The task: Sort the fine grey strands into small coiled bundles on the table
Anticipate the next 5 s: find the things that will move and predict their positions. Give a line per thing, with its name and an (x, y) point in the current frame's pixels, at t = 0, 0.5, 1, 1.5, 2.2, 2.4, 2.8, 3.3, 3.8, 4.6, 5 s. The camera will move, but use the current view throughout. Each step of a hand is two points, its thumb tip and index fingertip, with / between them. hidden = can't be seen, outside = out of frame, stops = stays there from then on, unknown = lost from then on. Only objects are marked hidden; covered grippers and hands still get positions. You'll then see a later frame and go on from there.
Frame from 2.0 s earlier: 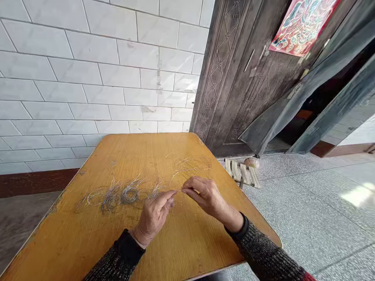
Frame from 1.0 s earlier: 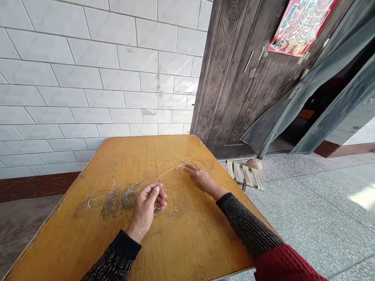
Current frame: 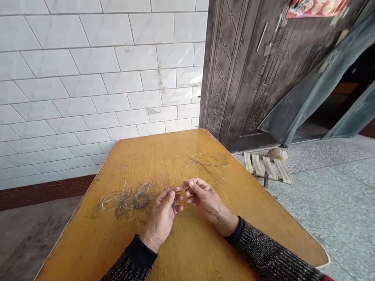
fine grey strand: (181, 187) (179, 189) (179, 190) (179, 190) (179, 188) (179, 187) (179, 192) (181, 197) stops
left hand: (173, 192)/(175, 190) (175, 194)/(175, 193) (177, 194)/(178, 189) (177, 195)/(180, 188) (174, 194)/(179, 184) (174, 195)/(179, 185) (171, 199)/(180, 189) (172, 203)/(182, 204) (175, 205)/(182, 207) (180, 202)/(181, 213) (177, 202)/(182, 210)
right hand: (189, 182)/(187, 186) (190, 182)/(190, 185) (188, 183)/(189, 188) (187, 187)/(185, 185) (189, 196)/(181, 195) (189, 198)/(180, 197) (189, 199)/(179, 200) (190, 199)/(181, 200) (191, 200)/(184, 199) (190, 201)/(184, 199) (187, 193)/(183, 186)

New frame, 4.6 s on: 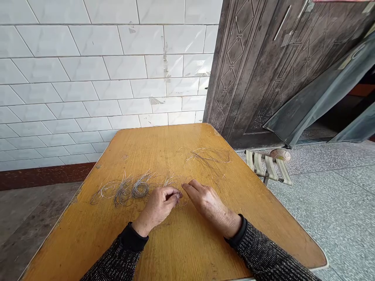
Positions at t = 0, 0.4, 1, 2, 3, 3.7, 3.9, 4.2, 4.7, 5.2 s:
fine grey strand: (182, 193) (182, 191) (179, 188) (184, 196) (185, 197) (184, 200) (184, 202) (180, 190) stops
left hand: (180, 195)/(180, 205) (177, 195)/(181, 202) (174, 187)/(177, 192) (183, 195)/(186, 200) (183, 197)/(184, 201) (183, 201)/(182, 204) (182, 206)/(183, 208) (176, 189)/(177, 193) (177, 192)/(178, 187) (179, 193)/(177, 190)
right hand: (190, 194)/(184, 192) (187, 186)/(184, 179) (184, 189)/(179, 189) (187, 191)/(188, 196) (185, 190)/(188, 195) (187, 193)/(188, 199) (186, 195)/(188, 202) (184, 189)/(184, 184) (185, 190)/(187, 192) (188, 188)/(187, 187)

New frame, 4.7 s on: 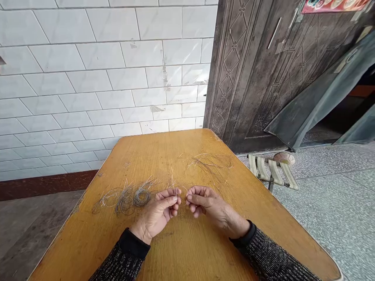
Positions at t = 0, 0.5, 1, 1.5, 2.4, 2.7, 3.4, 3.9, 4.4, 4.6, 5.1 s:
fine grey strand: (182, 196) (184, 196) (185, 195) (189, 205) (186, 197) (186, 190) (184, 184) (185, 188) (184, 191) (184, 193) (180, 199)
left hand: (179, 200)/(180, 195) (181, 201)/(179, 197) (181, 199)/(182, 198) (188, 208)/(188, 210) (181, 200)/(181, 201) (178, 196)/(178, 197) (177, 193)/(176, 193) (180, 195)/(180, 194) (178, 192)/(178, 191) (177, 193)/(176, 193) (178, 195)/(177, 196)
right hand: (187, 197)/(189, 199) (190, 195)/(189, 194) (193, 186)/(191, 188) (200, 189)/(193, 185) (199, 188)/(193, 186) (200, 187)/(194, 185) (200, 185)/(195, 179) (188, 190)/(190, 197) (189, 190)/(193, 198) (189, 191)/(191, 199) (181, 207)/(180, 206)

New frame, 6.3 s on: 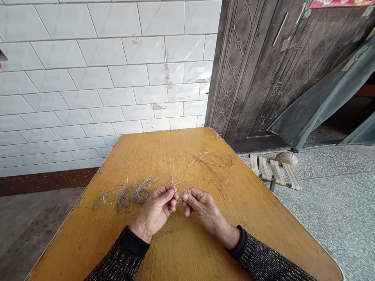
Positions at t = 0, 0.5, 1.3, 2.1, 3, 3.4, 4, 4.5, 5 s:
fine grey strand: (180, 193) (180, 193) (182, 193) (186, 201) (182, 193) (176, 188) (172, 192) hidden hidden
left hand: (176, 192)/(176, 192) (177, 188)/(180, 188) (178, 192)/(178, 198) (183, 199)/(183, 204) (170, 185)/(174, 185) (158, 178)/(162, 177) (161, 180)/(165, 179) (169, 188)/(174, 186) (176, 194)/(181, 194)
right hand: (183, 194)/(185, 206) (181, 194)/(187, 207) (190, 190)/(190, 193) (196, 191)/(191, 190) (190, 189)/(193, 196) (189, 189)/(192, 197) (180, 194)/(184, 203) (220, 159)/(218, 164) (223, 161)/(219, 161)

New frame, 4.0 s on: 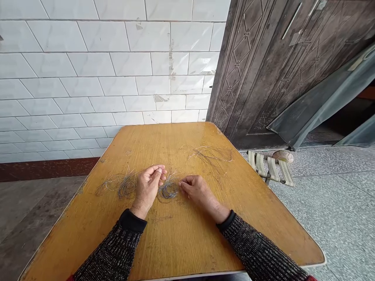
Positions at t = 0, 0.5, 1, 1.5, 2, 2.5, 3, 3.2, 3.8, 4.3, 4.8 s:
fine grey strand: hidden hidden hidden hidden hidden (215, 154) (218, 149) (203, 156) (187, 169) (184, 180) (193, 178)
left hand: (162, 169)/(166, 168) (170, 177)/(175, 175) (177, 183)/(182, 183) (177, 184)/(183, 183) (178, 184)/(183, 183) (178, 184)/(183, 185) (179, 185)/(184, 185) (175, 176)/(181, 177) (163, 169)/(163, 168) (184, 189)/(187, 190) (191, 194)/(194, 191)
right hand: (180, 184)/(183, 192) (221, 152)/(218, 157) (223, 154)/(218, 154) (215, 159)/(213, 160) (216, 157)/(214, 157) (219, 155)/(217, 157) (223, 143)/(219, 146) (205, 157)/(205, 161) (193, 175)/(190, 175) (184, 177)/(178, 181) (191, 168)/(193, 180)

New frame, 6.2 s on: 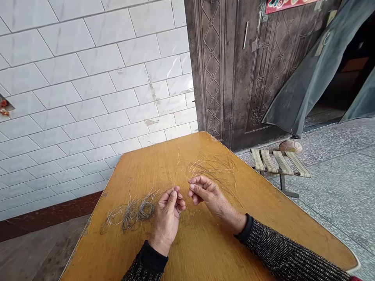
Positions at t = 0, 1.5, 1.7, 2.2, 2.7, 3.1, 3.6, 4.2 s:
fine grey strand: (182, 184) (186, 196) (187, 196) (188, 197) (189, 199) (188, 201) (187, 198) (184, 195)
left hand: (177, 192)/(179, 190) (187, 200)/(191, 198) (187, 199)/(192, 201) (188, 201)/(189, 206) (187, 200)/(191, 204) (188, 206)/(187, 205) (187, 202)/(186, 204) (183, 199)/(181, 199)
right hand: (191, 184)/(190, 184) (192, 197)/(192, 197) (192, 199)/(192, 199) (191, 193)/(190, 192) (193, 198)/(192, 202) (192, 200)/(192, 204) (191, 193)/(186, 188) (188, 191)/(187, 196)

